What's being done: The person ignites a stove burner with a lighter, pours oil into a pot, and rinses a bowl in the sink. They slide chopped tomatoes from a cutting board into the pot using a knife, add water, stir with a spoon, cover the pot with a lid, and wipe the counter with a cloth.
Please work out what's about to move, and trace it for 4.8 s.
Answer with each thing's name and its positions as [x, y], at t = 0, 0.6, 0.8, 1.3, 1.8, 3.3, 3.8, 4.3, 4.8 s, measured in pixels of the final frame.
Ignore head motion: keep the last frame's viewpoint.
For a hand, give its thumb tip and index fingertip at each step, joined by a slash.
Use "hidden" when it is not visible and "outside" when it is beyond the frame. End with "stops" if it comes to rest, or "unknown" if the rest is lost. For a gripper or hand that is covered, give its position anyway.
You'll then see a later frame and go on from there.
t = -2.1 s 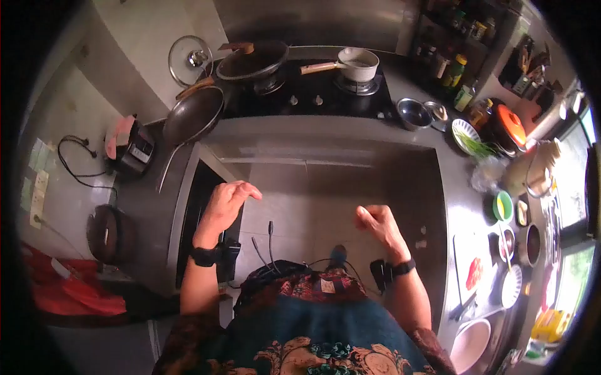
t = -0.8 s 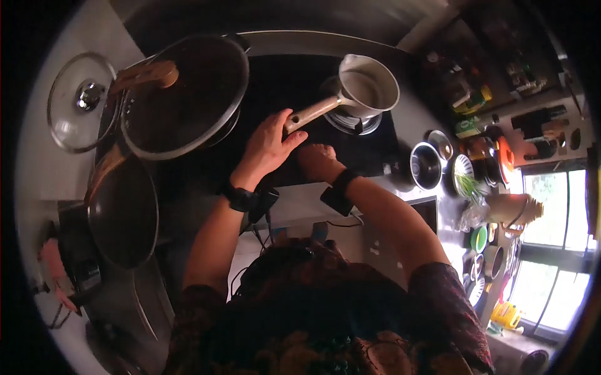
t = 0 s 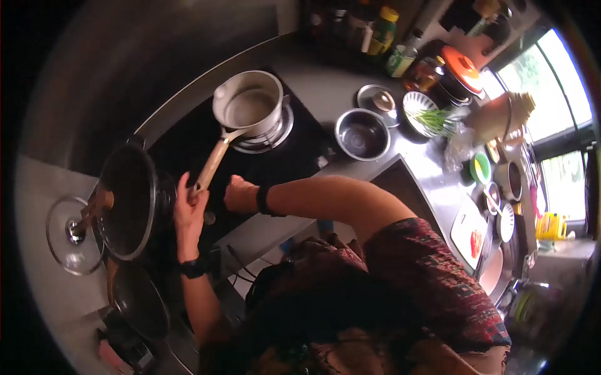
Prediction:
silver stove knob: [232, 192] [235, 203] [236, 202] [233, 205] [233, 205] [234, 204] [232, 204] [232, 204] [235, 199]
left hand: [204, 192]/[189, 174] [258, 227]/[245, 205] [264, 221]/[250, 203] [260, 212]/[236, 198] [260, 208]/[236, 196] [258, 208]/[235, 195] [260, 211]/[236, 196] [262, 207]/[237, 195] [255, 208]/[237, 198]
right hand: [238, 203]/[239, 203] [367, 81]/[360, 78] outside unknown

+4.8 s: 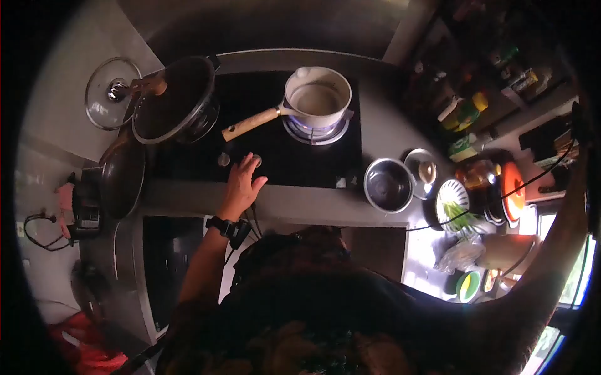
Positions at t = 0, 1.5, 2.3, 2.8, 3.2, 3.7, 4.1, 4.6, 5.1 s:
cooking oil bottle with yellow cap: [479, 173] [476, 173] [485, 181] [441, 244] [448, 260] stops
empty-looking stainless steel bowl: [388, 186] [388, 186] [388, 186] [388, 186] [388, 186] [400, 207] [404, 253] [420, 351] [433, 294]
left hand: [263, 178]/[256, 160] [274, 175]/[274, 158] [260, 142]/[252, 129] [277, 142]/[277, 119] [373, 184]/[361, 167] [384, 201]/[387, 198] [392, 248]/[399, 239] [371, 262]/[382, 245] [382, 284]/[388, 269]
right hand: [573, 96]/[568, 95] [468, 178]/[472, 175] [480, 195]/[484, 187] [437, 254]/[437, 252] [443, 265]/[444, 264] [424, 275]/[426, 273] [397, 272]/[396, 268] [405, 359]/[404, 357] [426, 313]/[421, 304]

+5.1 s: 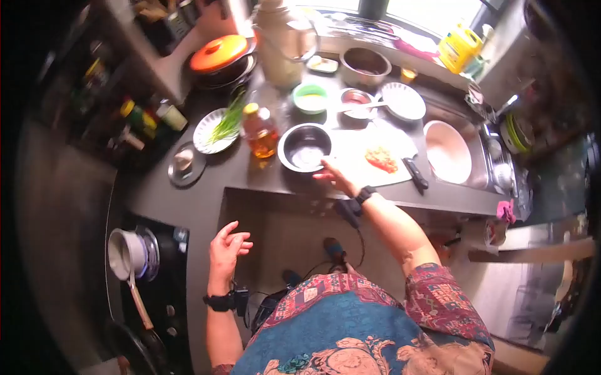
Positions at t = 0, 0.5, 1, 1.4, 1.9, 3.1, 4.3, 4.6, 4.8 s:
pink cloth: [505, 211] [505, 211] [503, 212] [433, 186] [188, 280] [119, 226] [185, 206] stops
left hand: [238, 235]/[233, 222] [301, 194]/[295, 183] [329, 183]/[326, 172] [325, 189]/[324, 177] [183, 286]/[173, 272] [139, 310]/[131, 305] [232, 223]/[224, 209] [273, 198]/[266, 190] [276, 187]/[273, 181]
right hand: [319, 160]/[314, 163] [417, 170]/[410, 176] [500, 210]/[501, 206] [446, 183]/[442, 178] [180, 287]/[178, 277] [124, 245]/[124, 242] [322, 148]/[328, 152] [327, 142]/[331, 149] [320, 145]/[322, 153]

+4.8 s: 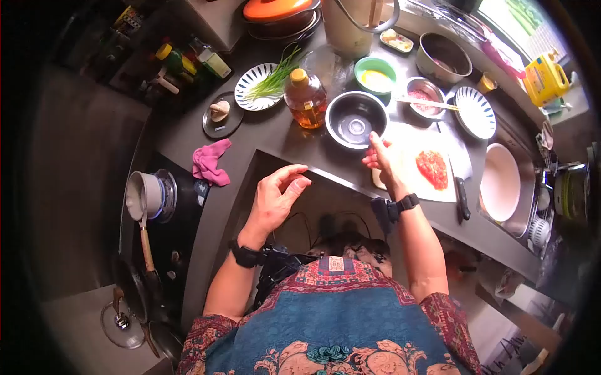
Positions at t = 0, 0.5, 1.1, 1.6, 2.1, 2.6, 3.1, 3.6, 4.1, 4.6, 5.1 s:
empty-looking stainless steel bowl: [357, 120] [371, 168] [502, 221] [548, 197] [550, 182] [543, 182] [538, 184] [536, 184] [536, 186] [536, 188] [541, 194]
chrome faucet lever: hidden hidden [559, 200] [550, 188] [548, 189] [548, 188] [548, 188] [547, 188] [547, 188] [548, 189] [550, 184]
left hand: [305, 180]/[305, 169] [338, 167]/[336, 151] [497, 213]/[500, 195] [549, 198]/[549, 186] [550, 183]/[548, 174] [543, 183]/[541, 175] [538, 185]/[536, 175] [534, 185]/[534, 174] [534, 187]/[535, 175] [535, 188]/[535, 177] [539, 194]/[538, 179]
right hand: [371, 136]/[372, 145] [395, 186]/[392, 193] [547, 234]/[540, 240] [548, 192]/[552, 188] [550, 193]/[549, 188] [549, 194]/[548, 189] [549, 194]/[548, 189] [549, 194]/[548, 188] [549, 195]/[548, 188] [550, 195]/[549, 188] [553, 192]/[555, 185]

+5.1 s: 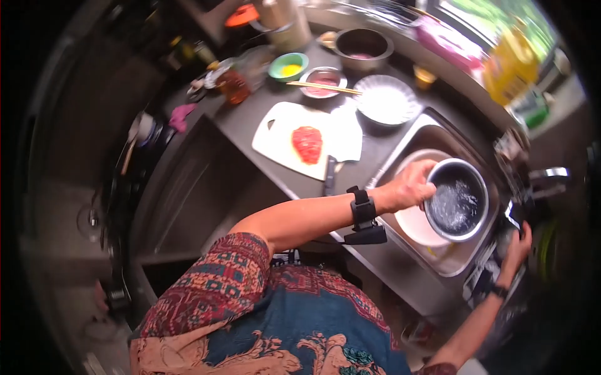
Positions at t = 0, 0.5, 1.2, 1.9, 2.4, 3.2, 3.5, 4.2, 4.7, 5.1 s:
cooking oil bottle with yellow cap: [231, 84] [231, 84] [231, 84] [230, 82] [206, 91] [159, 134] [149, 125] [133, 113] [135, 110] [131, 107]
empty-looking stainless steel bowl: [455, 200] [269, 141] [200, 110] [212, 101] [228, 90] stops
left hand: [435, 189]/[444, 171] [241, 143]/[248, 125] [189, 120]/[188, 114] [199, 109]/[201, 104] [203, 96]/[203, 90] [131, 132]/[128, 129] [118, 136]/[113, 130] [123, 178]/[121, 176] [124, 181]/[123, 179] [125, 182]/[124, 180]
right hand: [518, 231]/[525, 222] [393, 217]/[393, 205] [220, 101]/[223, 95] [221, 85]/[224, 86] [195, 93]/[203, 96] [151, 137]/[157, 132] [140, 125]/[146, 122] [122, 115]/[128, 111] [125, 114]/[129, 105] [122, 111]/[125, 105]

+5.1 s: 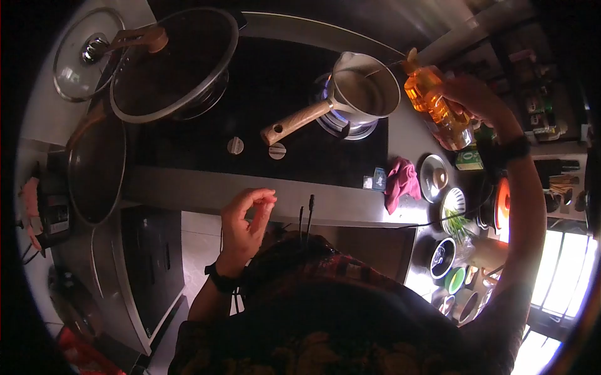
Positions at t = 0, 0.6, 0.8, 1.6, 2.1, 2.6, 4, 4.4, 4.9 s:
white saucepan with wooden handle: [364, 88] [364, 88] [364, 88] [364, 88] [364, 88] [364, 88] [365, 90] [371, 98] [371, 98]
cooking oil bottle with yellow cap: [439, 105] [435, 116] [437, 123] [422, 215] [466, 221] [500, 196] [476, 181] stops
left hand: [270, 203]/[271, 194] [265, 206]/[266, 198] [269, 206]/[271, 197] [428, 246]/[461, 202] [474, 245]/[489, 199] [427, 191]/[439, 162] [310, 136]/[307, 106] [424, 206]/[434, 171] [412, 304]/[413, 300]
right hand: [440, 89]/[456, 108] [441, 100]/[455, 121] [447, 106]/[456, 126] [415, 225]/[415, 216] [458, 239]/[460, 222] [503, 203]/[495, 206] [475, 203]/[470, 195] [401, 285]/[399, 276] [397, 349]/[401, 351]

